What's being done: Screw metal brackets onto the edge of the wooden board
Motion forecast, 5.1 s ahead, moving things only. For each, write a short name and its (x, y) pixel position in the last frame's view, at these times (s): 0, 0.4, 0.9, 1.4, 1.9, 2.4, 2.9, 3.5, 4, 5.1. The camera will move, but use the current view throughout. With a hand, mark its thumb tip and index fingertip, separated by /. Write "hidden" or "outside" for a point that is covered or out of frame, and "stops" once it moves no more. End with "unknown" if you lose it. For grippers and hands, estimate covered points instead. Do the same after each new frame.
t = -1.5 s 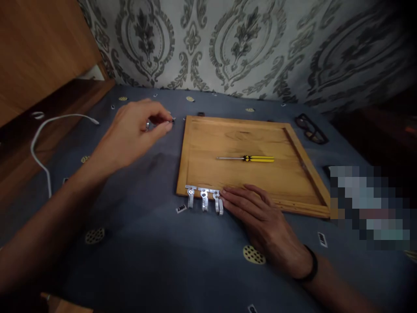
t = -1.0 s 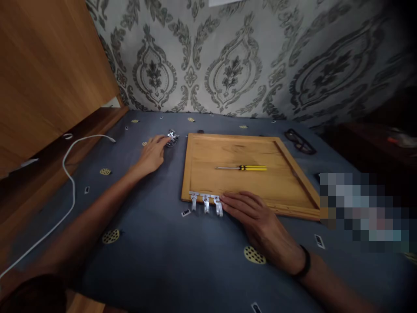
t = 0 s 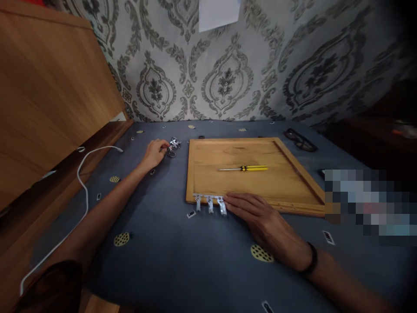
left hand: (171, 151)/(169, 146) (166, 151)/(168, 154) (167, 148)/(168, 149) (176, 142)/(173, 138) (166, 136)/(163, 133) (161, 150)/(160, 145) unknown

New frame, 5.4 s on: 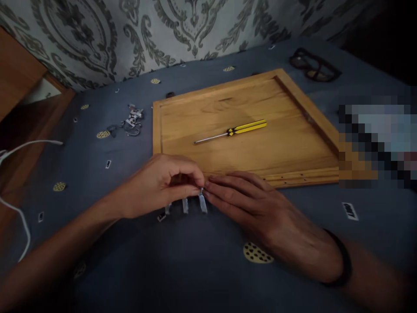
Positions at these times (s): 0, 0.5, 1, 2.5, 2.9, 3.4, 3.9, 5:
left hand: (201, 189)/(201, 194) (204, 187)/(204, 193) (203, 189)/(204, 195) (201, 190)/(203, 195) (202, 191)/(202, 195) (205, 190)/(202, 194) (204, 190)/(203, 193) (205, 235)/(194, 178)

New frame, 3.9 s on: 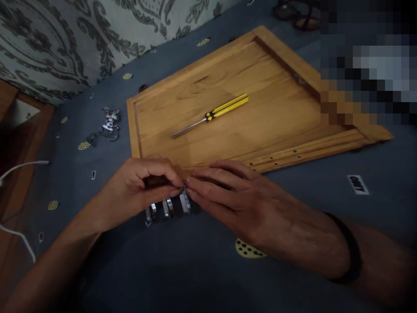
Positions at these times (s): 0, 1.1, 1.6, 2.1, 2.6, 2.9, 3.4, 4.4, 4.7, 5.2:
silver three-hook bracket: (168, 205) (165, 199) (170, 200) (171, 199) (171, 200) (178, 198) (180, 200) stops
left hand: (181, 189)/(181, 192) (187, 238)/(171, 178) (196, 221)/(176, 187) (191, 211)/(177, 190) stops
right hand: (206, 199)/(187, 194) (207, 202)/(185, 196) (205, 204)/(184, 195) (206, 208)/(183, 196) (193, 194)/(176, 193) (175, 192)/(173, 192) (176, 192)/(177, 196) (178, 201)/(170, 192) (181, 194)/(180, 195) (178, 193)/(177, 197)

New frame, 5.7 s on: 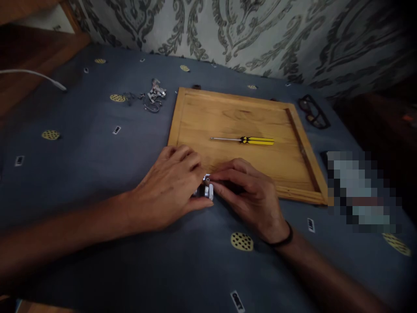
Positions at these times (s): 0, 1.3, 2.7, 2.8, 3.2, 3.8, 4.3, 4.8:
yellow and black screwdriver: (245, 140) (245, 140) hidden hidden (275, 160) (267, 164) (262, 165) (245, 157)
right hand: (209, 180)/(209, 181) (265, 151)/(260, 138) unknown

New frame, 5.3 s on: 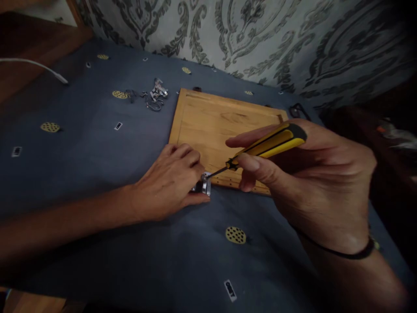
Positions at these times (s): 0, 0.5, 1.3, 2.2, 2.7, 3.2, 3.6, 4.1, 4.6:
yellow and black screwdriver: (249, 155) (249, 159) (268, 150) (256, 151) (250, 156) (265, 145) (226, 157) stops
right hand: (228, 156)/(241, 154) (225, 165)/(236, 156) (256, 147)/(275, 143) (246, 144)/(263, 149) (238, 167)/(239, 149) (252, 148)/(257, 127) (221, 158)/(219, 152) (213, 177)/(216, 180) (211, 178)/(208, 182)

